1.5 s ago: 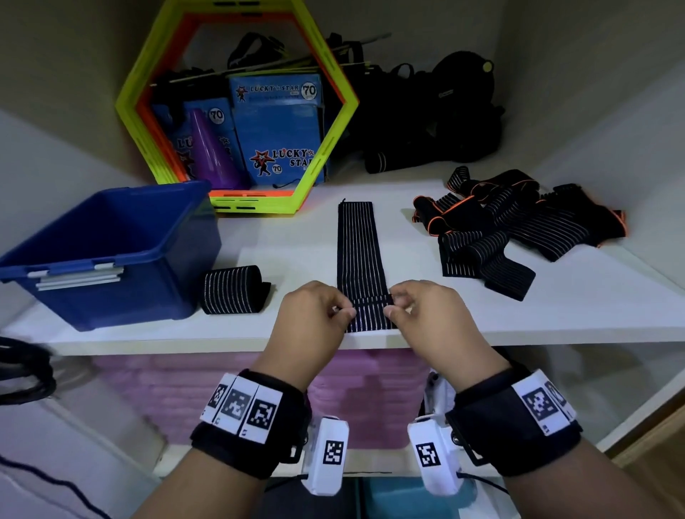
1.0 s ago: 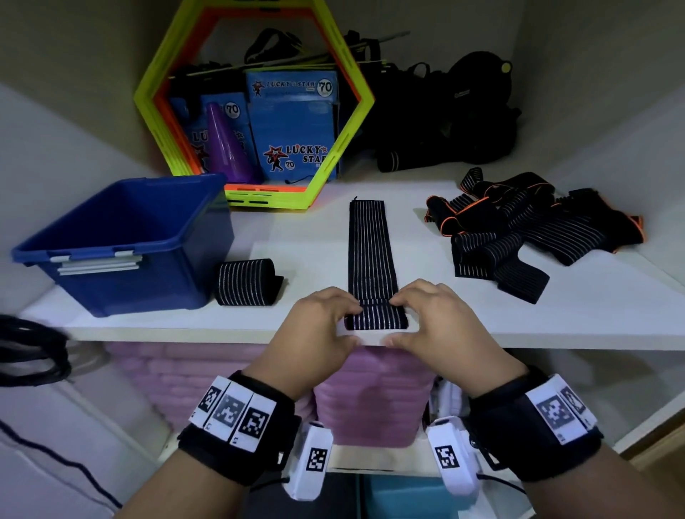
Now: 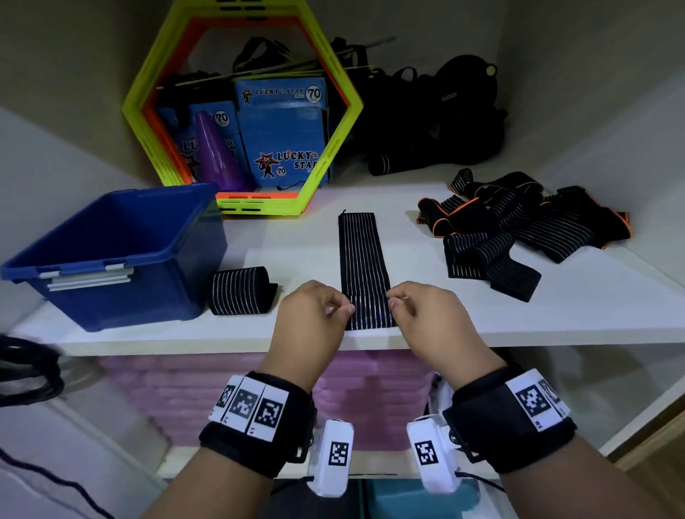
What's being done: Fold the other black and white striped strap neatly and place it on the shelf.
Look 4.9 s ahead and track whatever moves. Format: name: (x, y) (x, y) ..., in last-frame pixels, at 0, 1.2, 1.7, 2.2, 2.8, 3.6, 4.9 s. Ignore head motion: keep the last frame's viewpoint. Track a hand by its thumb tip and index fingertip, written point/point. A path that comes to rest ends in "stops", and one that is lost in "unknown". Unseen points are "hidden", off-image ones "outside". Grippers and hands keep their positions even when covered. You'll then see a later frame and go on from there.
black and white striped strap: (364, 274) (370, 278) (363, 277) (361, 279) (367, 279) (372, 291) (377, 300)
left hand: (351, 304)/(349, 310) (344, 306)/(337, 294) (343, 317)/(336, 297) (346, 318)/(345, 293) (343, 308)/(341, 286) (357, 311)/(358, 307) (383, 339)/(362, 304)
right hand: (393, 299)/(385, 298) (388, 294)/(401, 287) (396, 307)/(393, 281) (379, 319)/(387, 280) (389, 296)/(412, 322) (387, 294)/(395, 297) (392, 296)/(387, 292)

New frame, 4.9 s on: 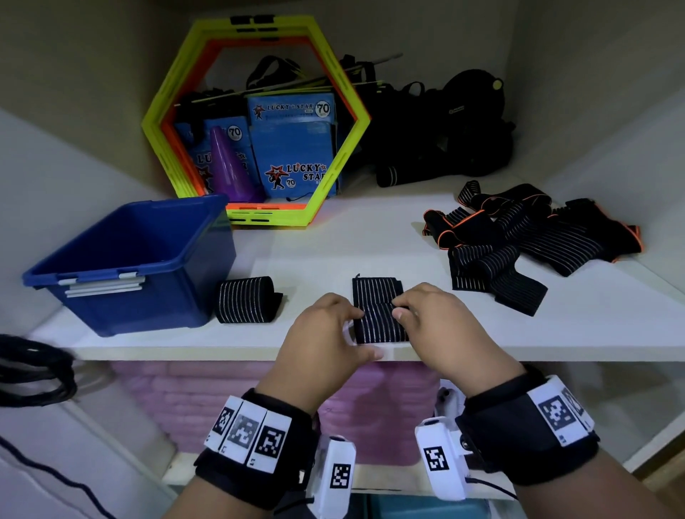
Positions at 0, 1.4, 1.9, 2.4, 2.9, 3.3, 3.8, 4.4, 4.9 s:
black and white striped strap: (379, 311) (392, 306) (340, 298) (296, 298) (309, 309) (305, 298) (310, 312) (307, 301) (290, 299)
left hand: (384, 351)/(364, 315) (364, 295)/(365, 299) (322, 305)/(315, 286) (274, 324)/(268, 309) (298, 323)/(299, 305) (293, 338)/(301, 305) (292, 335)/(305, 301) (253, 318)/(265, 287) (260, 320)/(272, 291)
right hand: (394, 308)/(390, 303) (411, 294)/(418, 292) (357, 295)/(362, 284) (315, 296)/(325, 278) (335, 310)/(344, 277) (314, 307)/(321, 268) (317, 333)/(312, 294) (328, 279)/(334, 299) (289, 299)/(304, 283)

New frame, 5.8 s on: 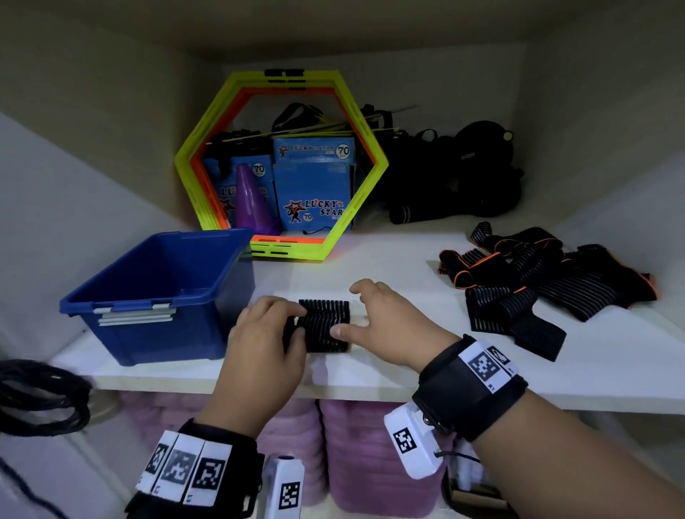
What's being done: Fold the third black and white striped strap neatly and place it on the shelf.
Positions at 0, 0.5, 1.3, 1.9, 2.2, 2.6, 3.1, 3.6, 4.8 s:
black and white striped strap: (524, 303) (528, 299) (538, 290) (509, 263) (503, 248) (495, 241) (461, 247) (466, 234) (458, 223)
left hand: (298, 333)/(304, 316) (497, 328)/(491, 328) (489, 322)/(491, 330) (481, 170)/(502, 183) (484, 157)/(501, 165) (479, 163)/(507, 162) (475, 154)/(482, 146) (455, 133)/(479, 122) (428, 124)/(443, 69)
right hand: (333, 328)/(351, 287) (596, 319)/(621, 326) (587, 295)/(583, 285) (590, 205)/(591, 191) (570, 211)/(564, 192) (542, 176)/(539, 185) (505, 165)/(497, 172) (506, 138)/(515, 151) (471, 283)/(475, 266)

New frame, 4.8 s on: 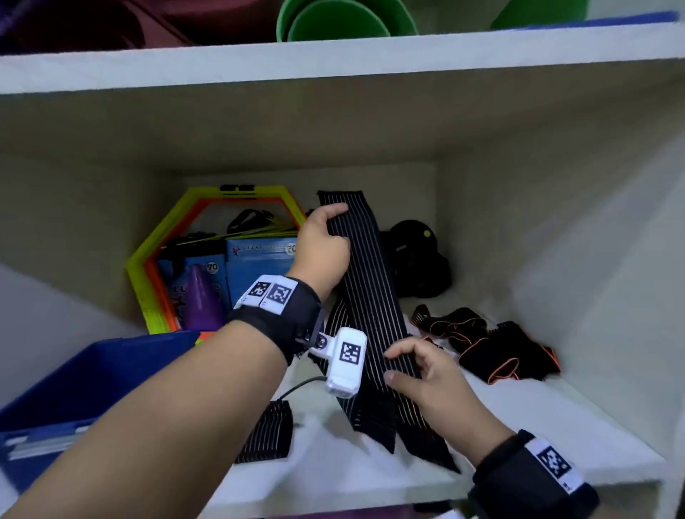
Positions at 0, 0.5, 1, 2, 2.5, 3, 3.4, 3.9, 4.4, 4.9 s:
black and white striped strap: (376, 321) (381, 322) (364, 310) (354, 397) (365, 414) (367, 415) (362, 419) (357, 422) (356, 418) (355, 416)
left hand: (342, 245)/(348, 207) (345, 225)/(361, 184) (349, 231)/(361, 193) (324, 289)/(336, 279) (339, 308)/(345, 302) (357, 446)/(347, 439) (356, 462)/(351, 452) outside/(362, 471) (344, 472)/(346, 458) (348, 462)/(338, 446)
right hand: (388, 377)/(389, 362) (398, 355)/(398, 346) (380, 345)/(401, 329) (388, 475)/(382, 444) (390, 452)/(396, 435) (413, 441)/(413, 436) (408, 456)/(402, 446) outside/(385, 452) (389, 465)/(393, 480) (383, 454)/(401, 459)

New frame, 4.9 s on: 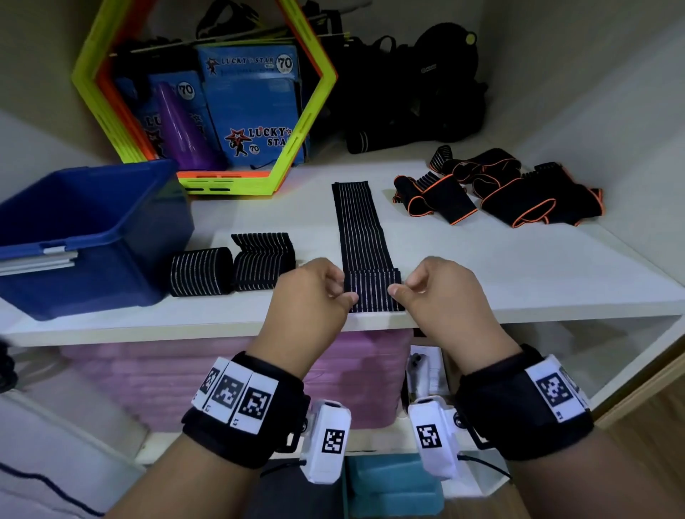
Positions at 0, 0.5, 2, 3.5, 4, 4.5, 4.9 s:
black and white striped strap: (364, 249) (368, 245) (371, 256) (373, 257) (374, 251) (375, 262) (377, 260)
left hand: (354, 291)/(344, 277) (353, 292)/(362, 281) (359, 277)/(350, 282) (370, 319)/(356, 275) (362, 281)/(356, 294) (365, 280)/(355, 269) (363, 279)/(366, 271)
right hand: (392, 285)/(411, 290) (382, 294)/(388, 275) (401, 282)/(424, 311) (400, 314)/(400, 272) (403, 283)/(416, 302) (402, 282)/(414, 259) (385, 298)/(398, 269)

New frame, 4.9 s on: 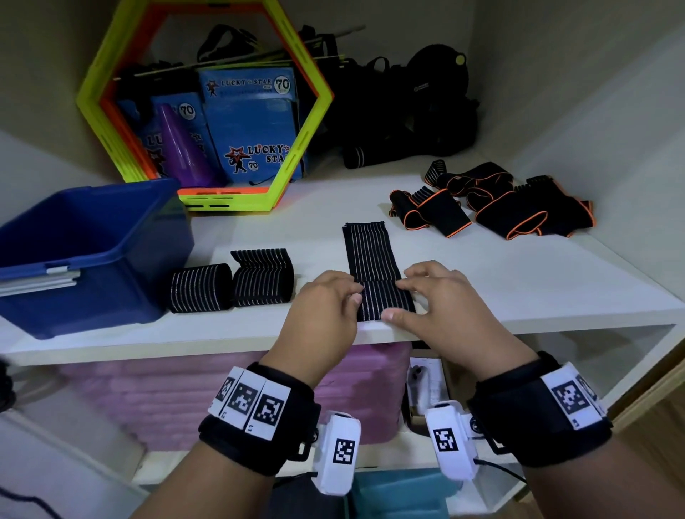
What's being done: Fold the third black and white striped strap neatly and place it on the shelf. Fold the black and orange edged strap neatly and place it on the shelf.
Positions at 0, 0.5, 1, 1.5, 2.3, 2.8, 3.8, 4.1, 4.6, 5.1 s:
black and white striped strap: (374, 274) (372, 284) (371, 286) (375, 288) (373, 307) (361, 298) (240, 244) (216, 251) hidden hidden
left hand: (360, 293)/(363, 285) (357, 292)/(346, 284) (360, 295)/(354, 285) (361, 303)/(349, 278) (356, 304)/(350, 291) (345, 295)/(348, 293) (213, 314)/(216, 282) (214, 318)/(214, 281) (265, 198)/(259, 211) (436, 202)/(440, 188)
right hand: (382, 312)/(395, 282) (402, 291)/(408, 277) (392, 301)/(393, 282) (397, 297)/(416, 314) (385, 300)/(402, 276) (375, 303)/(379, 293) (261, 234)/(251, 235) (241, 237)/(226, 242) (352, 186)/(347, 184) (539, 214)/(536, 202)

